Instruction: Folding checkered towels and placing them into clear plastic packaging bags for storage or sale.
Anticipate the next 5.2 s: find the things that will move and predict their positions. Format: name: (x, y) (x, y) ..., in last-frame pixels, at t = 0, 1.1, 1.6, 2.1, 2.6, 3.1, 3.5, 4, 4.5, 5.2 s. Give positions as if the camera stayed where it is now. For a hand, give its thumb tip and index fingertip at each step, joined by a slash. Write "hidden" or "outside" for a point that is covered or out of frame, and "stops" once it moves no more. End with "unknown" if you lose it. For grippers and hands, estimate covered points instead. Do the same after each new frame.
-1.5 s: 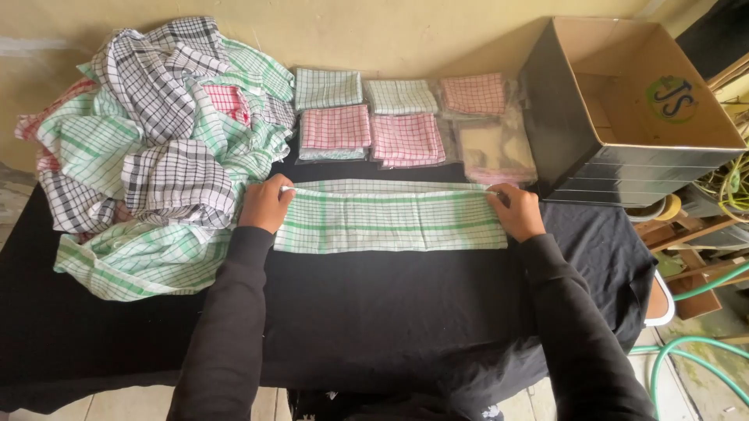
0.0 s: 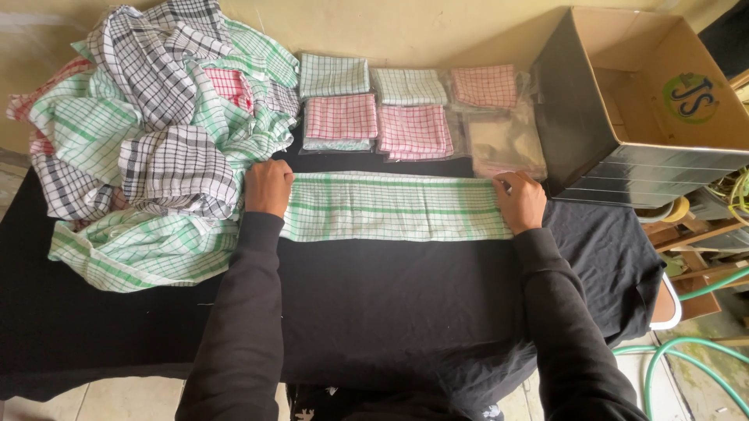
green and white checkered towel: (396, 207) (395, 208) (392, 209) (392, 207) (395, 207) (395, 207) (391, 208) (398, 208) (420, 207) (434, 207)
left hand: (291, 177)/(287, 184) (346, 184)/(346, 179) (343, 182)/(337, 180) (340, 173)/(337, 169) (378, 205)/(369, 180) (324, 194)/(312, 172) (316, 190)/(304, 177) (320, 163)/(317, 149) (403, 150)/(408, 136) (392, 234)/(391, 202)
right hand: (494, 182)/(497, 180) (444, 186)/(437, 176) (437, 186)/(439, 182) (435, 180)/(436, 173) (421, 209)/(420, 180) (470, 209)/(478, 182) (429, 195)/(420, 186) (353, 196)/(347, 180) (399, 175)/(396, 171) (466, 188)/(474, 184)

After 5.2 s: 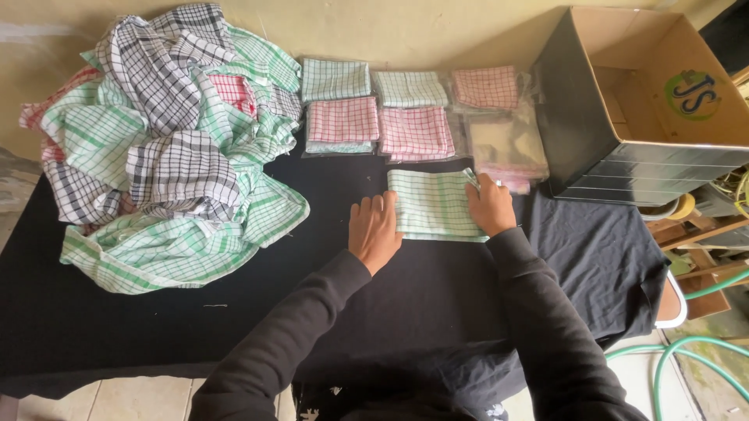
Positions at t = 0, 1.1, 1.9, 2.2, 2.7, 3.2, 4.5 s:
green and white checkered towel: (437, 206) (442, 208) (445, 212) (443, 213) (443, 213) (440, 215) (473, 209)
left hand: (395, 233)/(393, 201) (395, 232)/(396, 217) (392, 235)/(394, 231) (407, 209)/(413, 208) (421, 215)/(417, 185) (414, 190)/(400, 174) (448, 239)/(458, 204)
right hand: (469, 186)/(477, 183) (484, 192)/(492, 187) (486, 205)/(499, 208) (482, 195)/(478, 188) (460, 210)/(471, 183) (453, 194)/(447, 177) (475, 189)/(473, 189)

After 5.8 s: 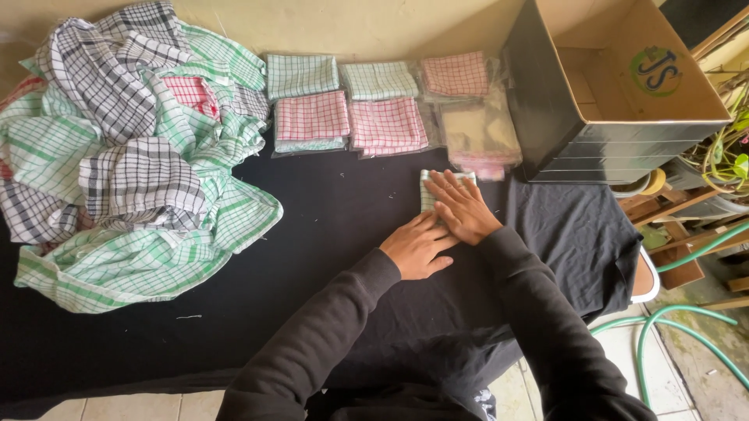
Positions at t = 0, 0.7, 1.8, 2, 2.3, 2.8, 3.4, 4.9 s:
green and white checkered towel: (448, 201) (453, 206) (386, 203) stops
clear plastic packaging bag: hidden hidden hidden hidden hidden (478, 134) (482, 137) (393, 164)
left hand: (454, 262)/(460, 239) (436, 186)/(425, 173) (358, 191)/(354, 160) (399, 194)/(413, 185) (410, 200)/(411, 183) (376, 176)/(376, 164) (373, 177)/(373, 168) (358, 160)/(349, 154)
right hand: (438, 205)/(425, 182) (503, 170)/(493, 165) (409, 226)/(402, 200) (382, 254)/(386, 215) (437, 207)/(428, 197) (471, 156)/(480, 143) (515, 159)/(519, 136) (433, 158)/(431, 156)

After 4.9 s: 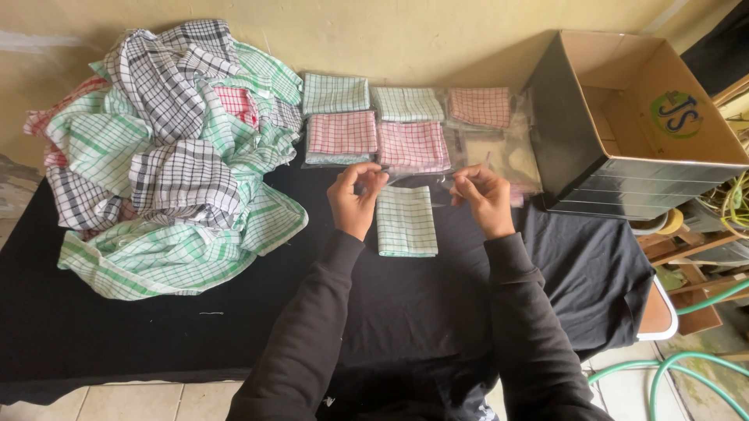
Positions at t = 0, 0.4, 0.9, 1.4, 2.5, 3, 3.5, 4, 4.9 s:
clear plastic packaging bag: (419, 181) (420, 178) (414, 180) (403, 187) (376, 173) (371, 167) (356, 170) (344, 175) (336, 173)
left hand: (387, 175)/(379, 169) (385, 172)/(383, 183) (380, 172)/(368, 177) (370, 166)/(381, 170) (373, 170)/(364, 146) (374, 180)/(381, 150) (360, 164)/(339, 145) (353, 163)/(320, 139) (342, 161)/(314, 142)
right hand: (457, 178)/(455, 176) (460, 173)/(455, 186) (459, 182)/(451, 179) (453, 186)/(433, 175) (426, 222)/(392, 185) (392, 220)/(403, 175) (437, 193)/(429, 185) (407, 206)/(431, 204) (406, 197)/(405, 202)

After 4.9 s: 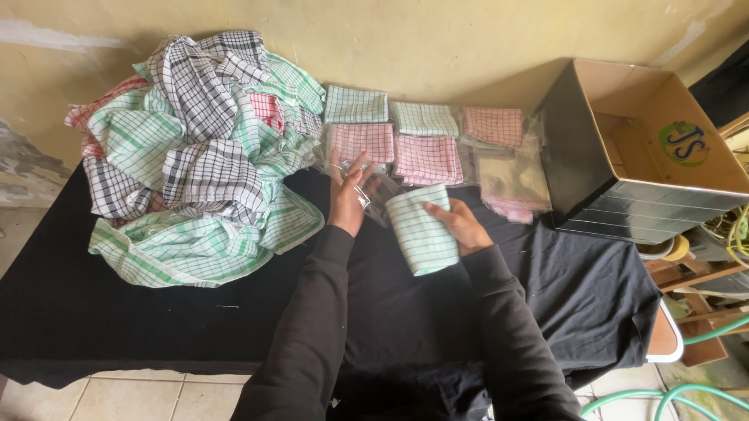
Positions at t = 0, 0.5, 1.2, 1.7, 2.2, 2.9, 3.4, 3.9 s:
clear plastic packaging bag: (355, 179) (367, 175) (374, 170) (386, 164) (387, 166) (388, 160) (382, 156) (391, 155)
left hand: (362, 168)/(335, 149) (363, 178)/(366, 161) (374, 180)/(382, 163) (381, 184)/(394, 160) (409, 187)/(408, 171) (412, 178)/(414, 169) (406, 190)/(403, 168) (421, 199)/(414, 170)
right hand: (421, 205)/(419, 210) (431, 190)/(419, 198) (422, 196)/(412, 199) (430, 196)/(419, 204) (437, 191)/(439, 200) (446, 192)/(455, 194) (436, 198)/(443, 190) (447, 190)/(449, 188)

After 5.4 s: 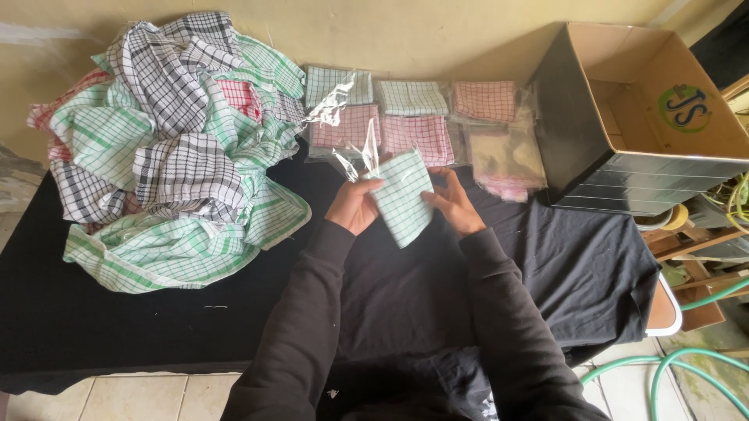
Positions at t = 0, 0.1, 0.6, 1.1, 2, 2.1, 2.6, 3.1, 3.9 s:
green and white checkered towel: (401, 196) (404, 196) (402, 189) (399, 179) (377, 168) (375, 168) (386, 164) (396, 172) (403, 171)
clear plastic packaging bag: (359, 138) (358, 137) (359, 140) (361, 145) (354, 156) (353, 157) (366, 155) (378, 150) (394, 147)
left hand: (390, 179)/(390, 158) (387, 178)/(390, 157) (384, 169)/(392, 159) (393, 175)/(397, 158) (373, 168)/(383, 158) (367, 165)/(380, 158) (354, 160)/(394, 154) (406, 160)/(387, 155) (390, 164)/(383, 147)
right hand: (420, 196)/(428, 169) (422, 195)/(429, 168) (429, 186)/(430, 170) (433, 180)/(439, 166) (413, 203)/(409, 179) (397, 212)/(387, 185) (419, 186)/(406, 172) (423, 180)/(410, 172) (428, 178)/(417, 175)

